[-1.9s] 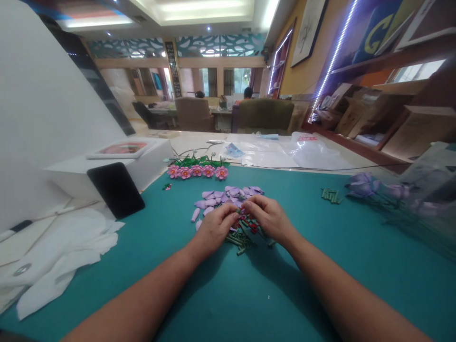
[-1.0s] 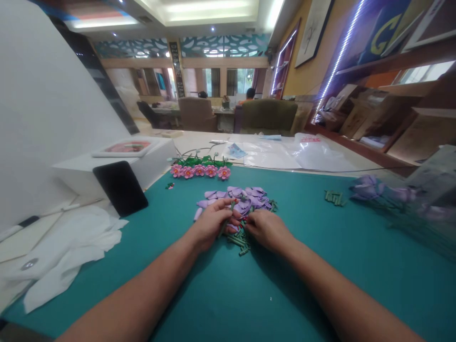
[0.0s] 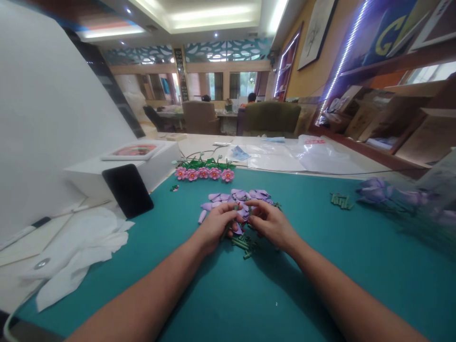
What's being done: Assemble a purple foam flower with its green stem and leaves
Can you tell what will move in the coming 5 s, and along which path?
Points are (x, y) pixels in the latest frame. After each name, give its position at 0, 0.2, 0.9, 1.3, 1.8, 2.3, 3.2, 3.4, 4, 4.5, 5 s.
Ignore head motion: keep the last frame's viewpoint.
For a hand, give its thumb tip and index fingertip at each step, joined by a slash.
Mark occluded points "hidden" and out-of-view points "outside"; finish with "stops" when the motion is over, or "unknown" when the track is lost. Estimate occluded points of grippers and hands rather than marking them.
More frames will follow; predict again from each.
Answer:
long green flower stem: (236, 207) (237, 207) (244, 215) stops
left hand: (240, 215)/(243, 209) (240, 214)/(243, 209) (244, 216)/(246, 212) (246, 218)/(247, 213) (247, 219)/(248, 214) (244, 218)/(247, 223) (243, 219)/(247, 225) (243, 219)/(250, 216) (243, 215)/(246, 222) stops
right hand: (250, 217)/(243, 206) (248, 216)/(243, 207) (255, 203)/(261, 200) (256, 201)/(264, 200) (255, 202)/(262, 201) (255, 202)/(261, 203) (254, 202)/(260, 203) (257, 200)/(260, 201) (252, 207)/(254, 205) (252, 208)/(252, 206) (250, 212)/(250, 211)

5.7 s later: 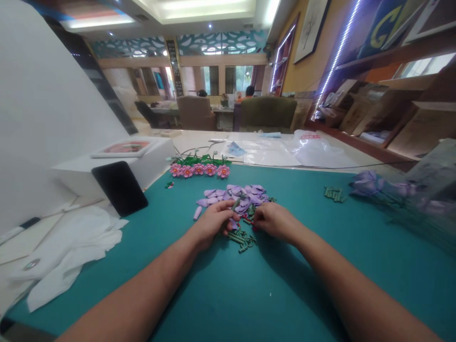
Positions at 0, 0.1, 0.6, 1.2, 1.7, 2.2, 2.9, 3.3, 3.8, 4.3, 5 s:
left hand: (235, 215)/(238, 204) (235, 215)/(237, 204) (237, 215)/(238, 205) (238, 214)/(239, 213) (243, 214)/(243, 215) (244, 216)/(245, 216) (243, 217)/(246, 215) (243, 217)/(247, 216) (243, 216)/(247, 218) (243, 216)/(246, 217) (242, 216)/(243, 221)
right hand: (257, 223)/(255, 227) (257, 225)/(255, 229) (256, 225)/(254, 229) (251, 211)/(245, 209) (246, 202)/(251, 206) (247, 203)/(252, 208) (245, 203)/(252, 210) (244, 204)/(252, 211) stops

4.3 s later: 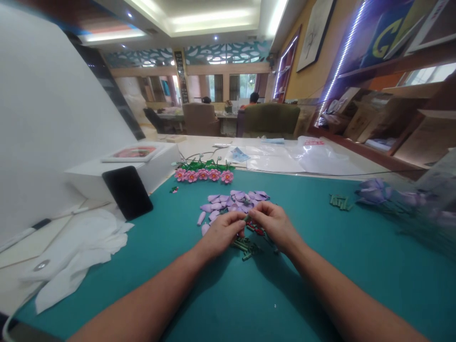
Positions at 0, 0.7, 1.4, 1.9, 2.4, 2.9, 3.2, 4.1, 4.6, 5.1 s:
long green flower stem: (247, 218) (246, 217) (248, 212) (241, 207) (233, 205) (234, 205) (234, 205) (243, 215) (245, 216) (247, 218)
thin green stem rod: hidden hidden hidden hidden hidden hidden (242, 242) (254, 208) stops
left hand: (248, 223)/(251, 224) (247, 222)/(248, 228) (244, 224)/(250, 212) (240, 219)/(241, 206) (236, 213)/(237, 201) (236, 214)/(237, 202) (235, 215)/(238, 202) (244, 219)/(247, 213) (245, 220)/(249, 214) (247, 223)/(251, 217)
right hand: (247, 211)/(255, 218) (246, 211)/(254, 217) (254, 203)/(258, 211) (264, 215)/(258, 214) (251, 238)/(245, 243) (243, 245)/(241, 248) (248, 232)/(249, 234) (253, 204)/(257, 203) (256, 200)/(262, 204) (255, 202)/(262, 201)

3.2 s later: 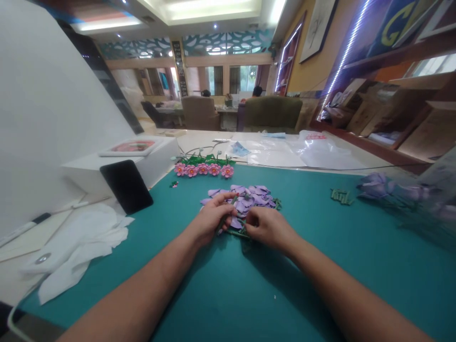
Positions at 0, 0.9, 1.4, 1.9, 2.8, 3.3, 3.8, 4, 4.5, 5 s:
long green flower stem: (234, 199) (243, 209) (246, 210) stops
thin green stem rod: (242, 236) (254, 202) (255, 203) (253, 204) (253, 205) (252, 206) (251, 207) (251, 206) (253, 203) hidden
left hand: (235, 209)/(238, 196) (245, 213)/(248, 207) (245, 214)/(249, 208) (247, 217)/(251, 211) (246, 217)/(251, 223) (245, 217)/(250, 223) (246, 217)/(250, 224) (245, 217)/(248, 226) (248, 212)/(247, 225) (248, 218)/(248, 223)
right hand: (249, 226)/(249, 228) (254, 198)/(257, 197) (257, 194)/(262, 198) (255, 196)/(263, 195) (254, 197)/(263, 200) (253, 199)/(262, 201) (252, 199)/(261, 202) (251, 200)/(261, 203) (255, 195)/(259, 201) (251, 201)/(257, 203)

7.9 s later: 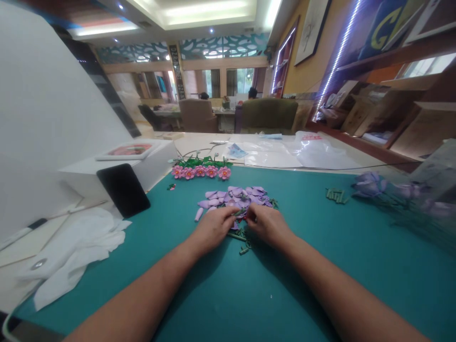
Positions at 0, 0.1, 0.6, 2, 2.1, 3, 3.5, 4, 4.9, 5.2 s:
long green flower stem: (237, 213) (237, 212) (240, 214) (241, 216) (241, 216) (230, 244) (224, 255) (236, 210) (232, 213) (231, 211)
left hand: (235, 218)/(244, 214) (236, 219)/(245, 212) (240, 220)/(244, 212) (241, 221)/(246, 216) (242, 220)/(245, 215) (245, 223)/(248, 222) (245, 226)/(247, 225) (238, 213)/(241, 210) (233, 220)/(234, 217) (231, 218)/(233, 216)
right hand: (250, 218)/(246, 217) (250, 216)/(244, 213) (246, 205)/(250, 210) (242, 208)/(250, 215) (242, 208)/(249, 214) (251, 199)/(254, 205) (245, 202)/(248, 209) (255, 194)/(262, 208) (260, 208)/(252, 210) (252, 216)/(245, 218)

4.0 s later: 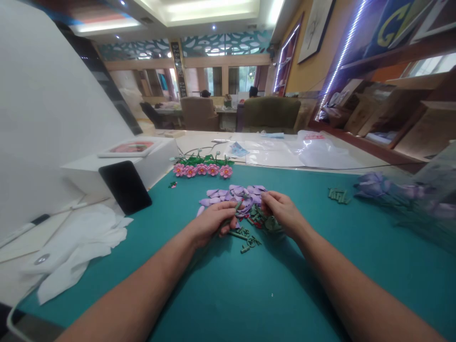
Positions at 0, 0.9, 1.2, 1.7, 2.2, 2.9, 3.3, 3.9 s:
left hand: (239, 211)/(242, 208) (235, 218)/(236, 215) (233, 216)/(234, 214) (233, 216)/(237, 215) (236, 217)/(239, 213) (245, 219)/(248, 216) stops
right hand: (257, 193)/(263, 207) (261, 206)/(254, 208) (254, 215)/(246, 216) (240, 227)/(235, 229) (247, 219)/(242, 217) (252, 201)/(256, 202) stops

